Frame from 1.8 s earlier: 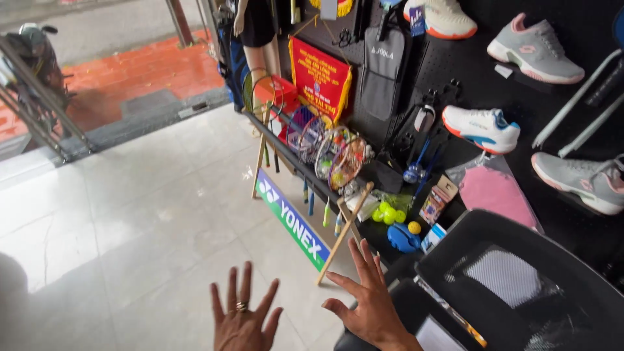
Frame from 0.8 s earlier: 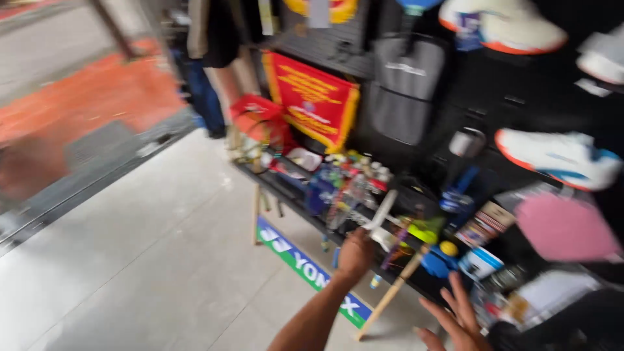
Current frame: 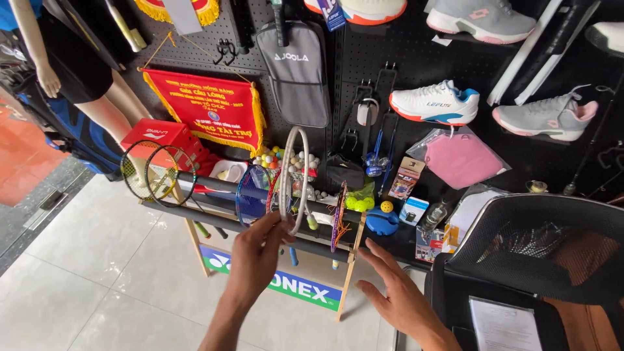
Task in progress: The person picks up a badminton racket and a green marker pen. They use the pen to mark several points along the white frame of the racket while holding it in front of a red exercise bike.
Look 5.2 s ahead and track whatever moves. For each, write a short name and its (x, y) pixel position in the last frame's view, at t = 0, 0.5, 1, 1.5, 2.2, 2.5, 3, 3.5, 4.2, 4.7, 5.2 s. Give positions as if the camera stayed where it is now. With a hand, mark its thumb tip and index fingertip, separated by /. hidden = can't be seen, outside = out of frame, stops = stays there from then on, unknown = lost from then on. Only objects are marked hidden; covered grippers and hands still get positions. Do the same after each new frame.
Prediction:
white badminton racket with lime green grip: (301, 203) (321, 256) outside outside hidden hidden hidden hidden hidden hidden hidden
left hand: (281, 226)/(288, 220) (243, 229)/(267, 224) (401, 281)/(405, 265) outside unknown
right hand: (356, 285)/(356, 249) (328, 286)/(341, 241) outside/(496, 329) outside unknown

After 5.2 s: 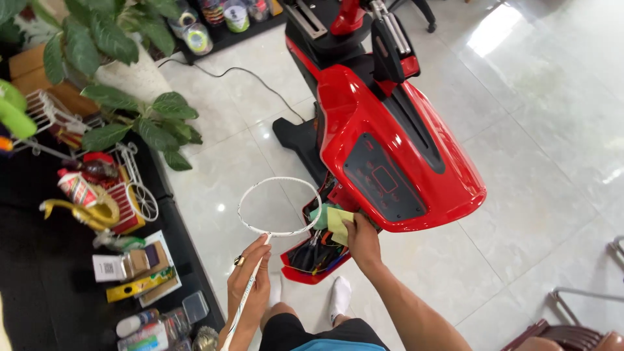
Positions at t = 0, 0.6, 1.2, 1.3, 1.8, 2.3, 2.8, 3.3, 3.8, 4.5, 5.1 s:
white badminton racket with lime green grip: (253, 275) (225, 219) (230, 217) (236, 218) (232, 215) (230, 214) (226, 214) (228, 213) (230, 218) (228, 221) (227, 212)
yellow paper note: (339, 224) (347, 224) (340, 245) (340, 245) (337, 242) (335, 236) (354, 241) (355, 228) stops
left hand: (266, 256)/(267, 246) (244, 212)/(249, 205) (247, 211)/(253, 206) (252, 213)/(259, 208) (248, 213)/(254, 210) (246, 210)/(251, 206) (243, 210)/(249, 204) (244, 209)/(249, 204) (245, 214)/(251, 210) (243, 215)/(249, 210) (242, 208)/(246, 204)
right hand: (344, 224)/(351, 224) (356, 227)/(354, 230) (301, 263)/(324, 260) (296, 265)/(323, 263) (305, 243)/(326, 239) (305, 244)/(331, 233) (352, 270)/(362, 247) (334, 264)/(344, 254) (338, 260)/(343, 260) (333, 260)/(347, 262) (381, 281)/(378, 278)

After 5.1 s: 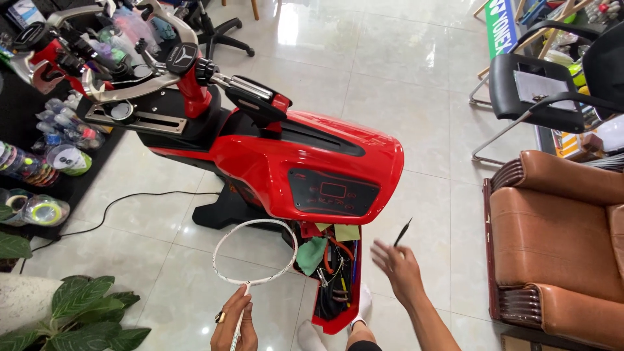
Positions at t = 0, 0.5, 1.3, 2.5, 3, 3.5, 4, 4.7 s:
white badminton racket with lime green grip: (240, 320) (245, 314) (248, 320) (444, 281) (456, 296) (454, 317) (439, 294) (470, 286)
black pen-like tool with green end: (402, 234) (388, 212) (393, 233) (501, 300) (542, 314) (558, 338) (538, 289) (542, 284)
left hand: (248, 304)/(248, 297) (252, 299)/(253, 294) (257, 304)/(259, 298) (450, 285)/(448, 285) (430, 302)/(434, 296) (440, 310)/(444, 302) (467, 289)/(460, 284) (496, 293)/(486, 288)
right hand: (390, 248)/(386, 248) (376, 216)/(370, 211) (389, 247)/(391, 241) (484, 289)/(475, 284) (505, 312)/(507, 285) (530, 337)/(524, 301) (561, 282)/(532, 285) (538, 285)/(529, 276)

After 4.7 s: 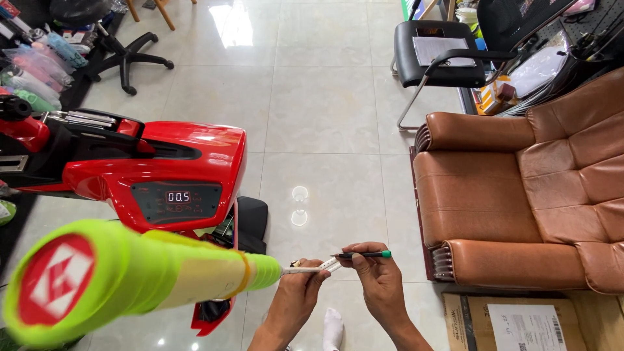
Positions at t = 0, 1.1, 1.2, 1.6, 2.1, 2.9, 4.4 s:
white badminton racket with lime green grip: (297, 270) (294, 267) (296, 267) (298, 266) (307, 270) (315, 272) (328, 298)
black pen-like tool with green end: (363, 254) (344, 259) (343, 258) (342, 259) (334, 261) (345, 256) hidden
left hand: (326, 271)/(323, 267) (320, 267)/(320, 264) (321, 268)/(320, 264) (320, 269)/(319, 265) (320, 273)/(320, 266) (328, 270)/(328, 265) (319, 263)/(320, 249)
right hand: (357, 256)/(353, 249) (334, 263)/(335, 255) (333, 263)/(334, 254) (332, 265)/(331, 256) (328, 267)/(327, 259) (330, 257)/(341, 261) (342, 260)/(339, 247)

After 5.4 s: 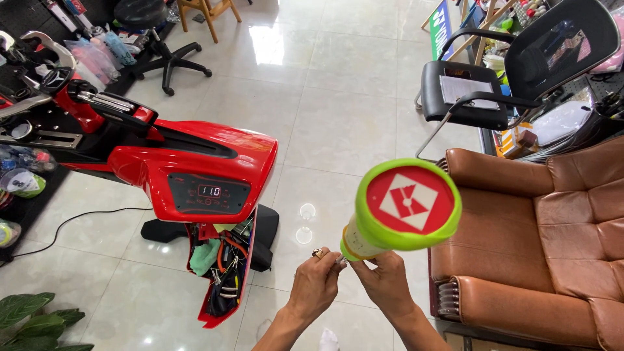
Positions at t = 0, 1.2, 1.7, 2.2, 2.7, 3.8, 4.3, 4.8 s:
white badminton racket with lime green grip: (345, 256) (322, 239) (312, 210) (311, 206) (315, 205) (325, 218) (314, 209) (310, 211)
black pen-like tool with green end: hidden (364, 235) (345, 223) (341, 213) (335, 214) hidden (354, 206) (347, 211)
left hand: (339, 265)/(340, 257) (331, 246)/(332, 239) (322, 231)/(320, 228) (321, 224)/(319, 222) (319, 224)/(314, 227) (318, 224)/(319, 217) stops
right hand: (350, 257)/(352, 245) (352, 237)/(353, 231) (335, 227)/(336, 219) (332, 218)/(332, 210) (328, 219)/(326, 211) (318, 211)/(326, 214) (341, 210)/(341, 204) (336, 215)/(340, 209)

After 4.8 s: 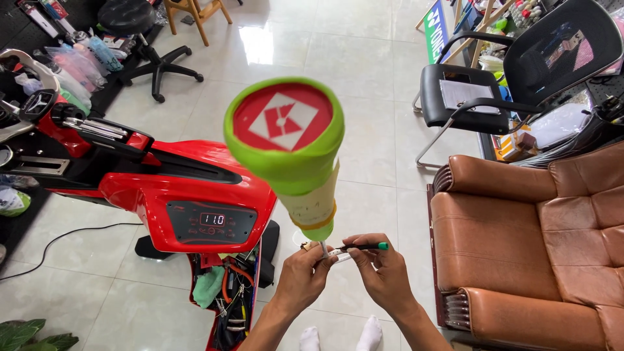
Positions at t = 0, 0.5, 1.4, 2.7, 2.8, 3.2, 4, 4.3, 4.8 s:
white badminton racket with lime green grip: (323, 246) (325, 244) (345, 254) (323, 238) (327, 237) (341, 256) (333, 290) (328, 291) (307, 252)
left hand: (335, 257)/(331, 253) (333, 257)/(331, 256) (331, 262)/(335, 253) (330, 256)/(323, 258) (330, 258)/(321, 260) (320, 265)/(327, 259) (338, 270)/(335, 254) (333, 267)/(329, 260) (331, 260)/(329, 262)
right hand: (352, 251)/(356, 244) (349, 254)/(351, 247) (338, 254)/(341, 251) (346, 251)/(345, 246) (346, 254)/(341, 248) (344, 268)/(343, 253) (334, 260)/(346, 256) (338, 255)/(348, 256) (350, 257)/(350, 249)

